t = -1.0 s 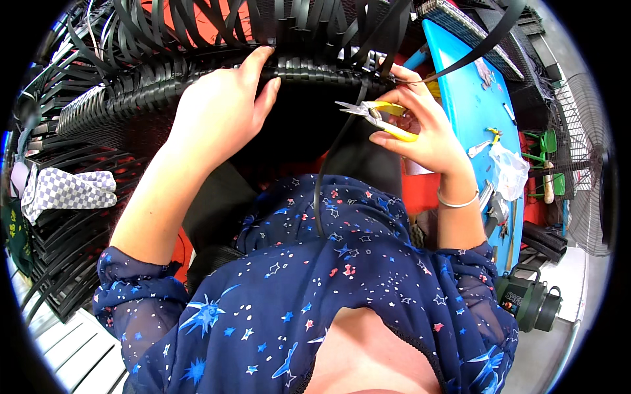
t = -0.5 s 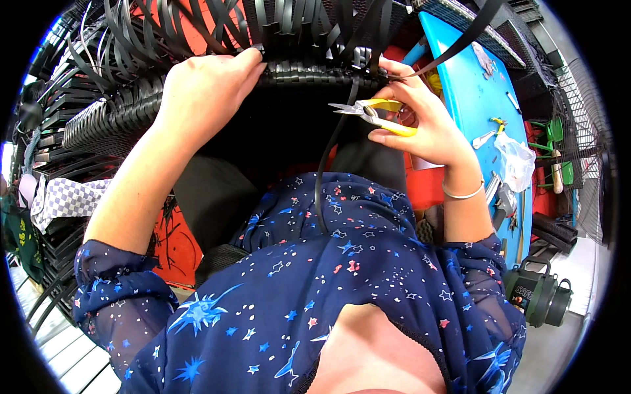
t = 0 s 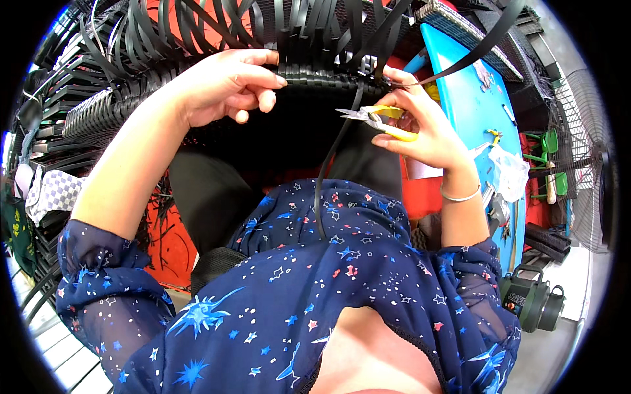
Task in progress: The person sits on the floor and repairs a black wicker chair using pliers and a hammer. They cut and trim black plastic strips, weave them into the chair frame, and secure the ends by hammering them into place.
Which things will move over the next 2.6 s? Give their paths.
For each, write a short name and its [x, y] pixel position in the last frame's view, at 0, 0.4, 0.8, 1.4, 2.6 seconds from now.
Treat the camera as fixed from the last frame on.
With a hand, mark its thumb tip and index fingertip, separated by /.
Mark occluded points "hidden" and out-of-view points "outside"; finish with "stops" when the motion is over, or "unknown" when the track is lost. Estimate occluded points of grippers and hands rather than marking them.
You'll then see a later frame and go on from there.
yellow-handled pliers: [376, 118] [381, 109] [384, 107] [390, 101] [382, 78]
black wicker chair: [246, 96] [251, 92] [260, 90] [260, 88] [266, 91]
left hand: [281, 76]/[275, 62] [290, 66]/[276, 52] [304, 67]/[300, 66] [315, 65]/[309, 70] [319, 57]/[294, 84]
right hand: [376, 141]/[382, 111] [385, 128]/[386, 101] [386, 127]/[383, 75] [392, 122]/[390, 67] [378, 100]/[417, 88]

